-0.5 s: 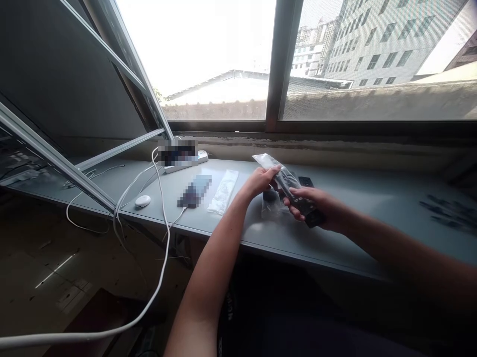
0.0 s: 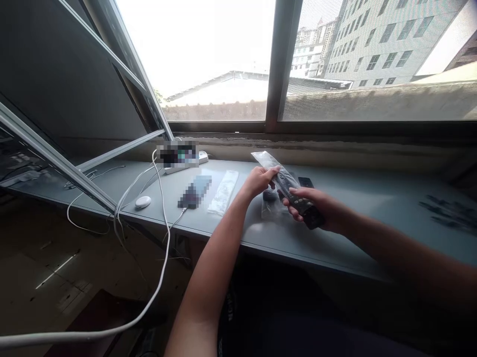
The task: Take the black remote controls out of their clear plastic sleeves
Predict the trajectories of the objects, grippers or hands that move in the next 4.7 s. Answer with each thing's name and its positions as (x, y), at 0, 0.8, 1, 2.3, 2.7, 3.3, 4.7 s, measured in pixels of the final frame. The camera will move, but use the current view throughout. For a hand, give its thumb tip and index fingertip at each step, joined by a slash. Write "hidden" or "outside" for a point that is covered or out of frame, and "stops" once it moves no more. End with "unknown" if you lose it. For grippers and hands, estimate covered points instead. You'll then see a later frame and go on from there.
black remote control: (300, 200) (303, 202) (308, 190) (308, 189) (303, 197) (303, 193) (308, 198)
clear plastic sleeve: (279, 178) (254, 161) (248, 160) (248, 169) (262, 178) (264, 178) (267, 176)
left hand: (282, 164)/(275, 184) (256, 150)/(259, 166) (245, 152)/(252, 159) (241, 157)/(242, 154) (253, 151)/(268, 152) (262, 160)/(261, 157) (275, 171)/(282, 153)
right hand: (287, 191)/(286, 195) (289, 189)/(281, 192) (295, 184)/(288, 181) (295, 180)/(289, 180) (291, 189)/(278, 190) (290, 186)/(281, 182) (294, 189)/(284, 194)

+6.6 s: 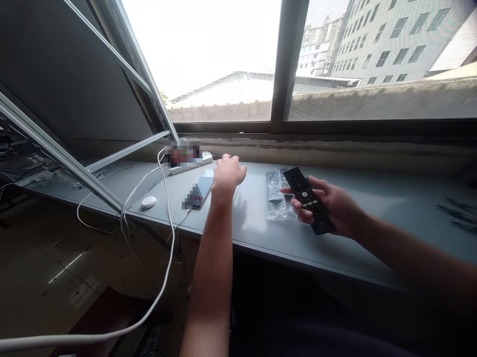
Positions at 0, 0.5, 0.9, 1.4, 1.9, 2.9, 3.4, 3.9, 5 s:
black remote control: (308, 200) hidden hidden (306, 195) hidden (329, 182) (320, 189) hidden (312, 198)
left hand: (245, 167)/(241, 161) (277, 163)/(281, 149) (268, 163)/(268, 148) (265, 163)/(268, 150) (265, 163)/(268, 152) (265, 166)/(268, 155) (266, 167)/(270, 162) stops
right hand: (303, 179)/(285, 188) (306, 175)/(294, 179) (304, 180)/(291, 175) (304, 182)/(290, 182) (307, 178)/(293, 181) (298, 191)/(308, 180) (296, 193)/(301, 184) (307, 178)/(299, 180) (302, 187)/(293, 181)

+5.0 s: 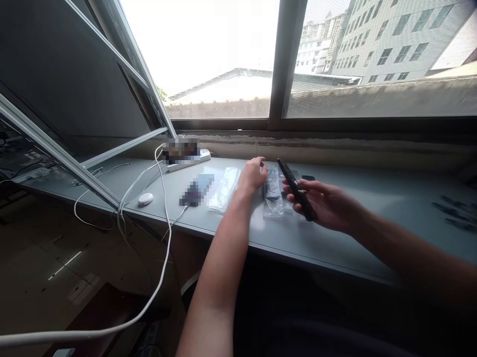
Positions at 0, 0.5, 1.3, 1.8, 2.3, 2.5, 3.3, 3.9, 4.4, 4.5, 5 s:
black remote control: (296, 189) (305, 176) (309, 169) (329, 185) (326, 194) (321, 182) stops
black remote control: (273, 181) (273, 181) (273, 181) (273, 181) (273, 181) (273, 181) (262, 184) (301, 189) stops
clear plastic sleeve: (274, 190) (274, 190) (274, 190) (274, 190) (274, 190) (274, 190) (263, 195) (306, 200) stops
left hand: (264, 166)/(268, 159) (264, 166)/(267, 159) (266, 168)/(265, 157) (267, 171)/(263, 155) (269, 174)/(262, 160) (273, 172)/(263, 161) (266, 173)/(259, 163) (295, 161)/(290, 171) (287, 160)/(287, 169) stops
right hand: (298, 184)/(290, 178) (296, 185)/(296, 177) (307, 172)/(313, 152) (321, 176)/(326, 167) (314, 184)/(327, 199) (315, 179)/(327, 185) (293, 189)/(290, 173) (293, 180)/(284, 187) (291, 190)/(285, 188) stops

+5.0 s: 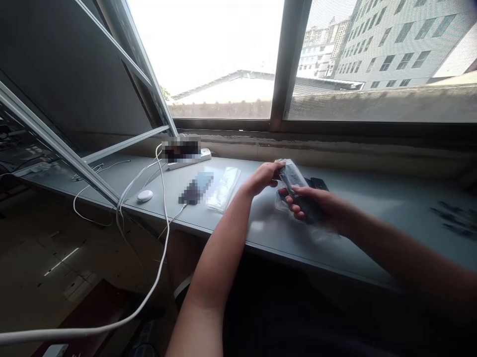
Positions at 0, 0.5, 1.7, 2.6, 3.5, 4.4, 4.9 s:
black remote control: (300, 192) (301, 195) (301, 196) (304, 197) (307, 202) (308, 200) (318, 185)
clear plastic sleeve: (304, 197) (301, 195) (295, 186) (293, 181) (288, 177) (283, 171) (264, 157)
left hand: (289, 161)/(284, 172) (294, 164)/(296, 180) (289, 161)/(290, 172) (292, 163)/(286, 176) (297, 166)/(284, 178) (295, 162)/(277, 177) (267, 148)/(271, 150)
right hand: (290, 190)/(282, 188) (289, 193)/(282, 191) (289, 192)/(283, 191) (291, 189)/(284, 185) (291, 189)/(284, 188) (292, 188)/(284, 187) (303, 176)/(298, 170)

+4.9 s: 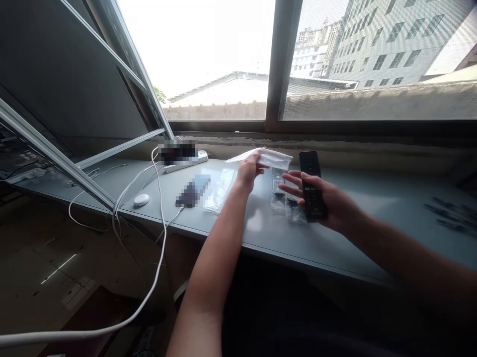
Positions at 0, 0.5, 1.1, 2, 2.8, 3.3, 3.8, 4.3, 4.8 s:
black remote control: (313, 185) (308, 188) (309, 188) (304, 197) (306, 193) (305, 195) (303, 195) (306, 189) (306, 190)
clear plastic sleeve: (260, 159) (263, 161) (268, 162) (268, 178) (228, 176) (220, 187) (221, 189) stops
left hand: (262, 149)/(266, 151) (246, 148)/(248, 150) (257, 160)/(251, 154) (266, 149)/(275, 152) (235, 156)/(230, 146) (228, 174)/(228, 172) (241, 156)/(240, 154) (275, 160)/(276, 165) (281, 170)/(282, 174)
right hand: (299, 176)/(293, 171) (294, 180)/(285, 176) (292, 180)/(289, 176) (293, 185)/(274, 187) (297, 176)/(283, 183) (295, 177)/(283, 183) (301, 173)/(280, 182) (299, 176)/(284, 174) (301, 175)/(286, 174)

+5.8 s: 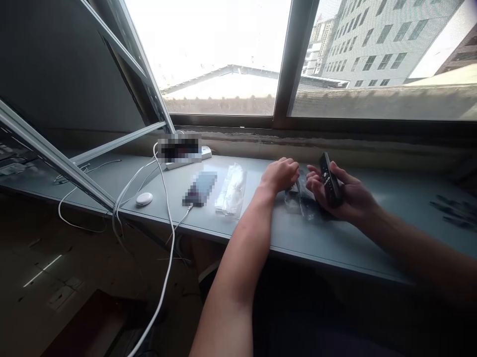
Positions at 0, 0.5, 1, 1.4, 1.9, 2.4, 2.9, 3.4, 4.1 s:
left hand: (297, 170)/(295, 173) (289, 166)/(289, 169) (290, 166)/(291, 169) (290, 166)/(291, 169) (287, 166)/(289, 168) stops
right hand: (328, 167)/(310, 167) (326, 172)/(314, 164) (325, 171)/(311, 169) (324, 174)/(308, 172) (324, 176)/(307, 170) (320, 176)/(307, 172) (319, 177)/(304, 174) (318, 178)/(304, 174) (327, 170)/(308, 167)

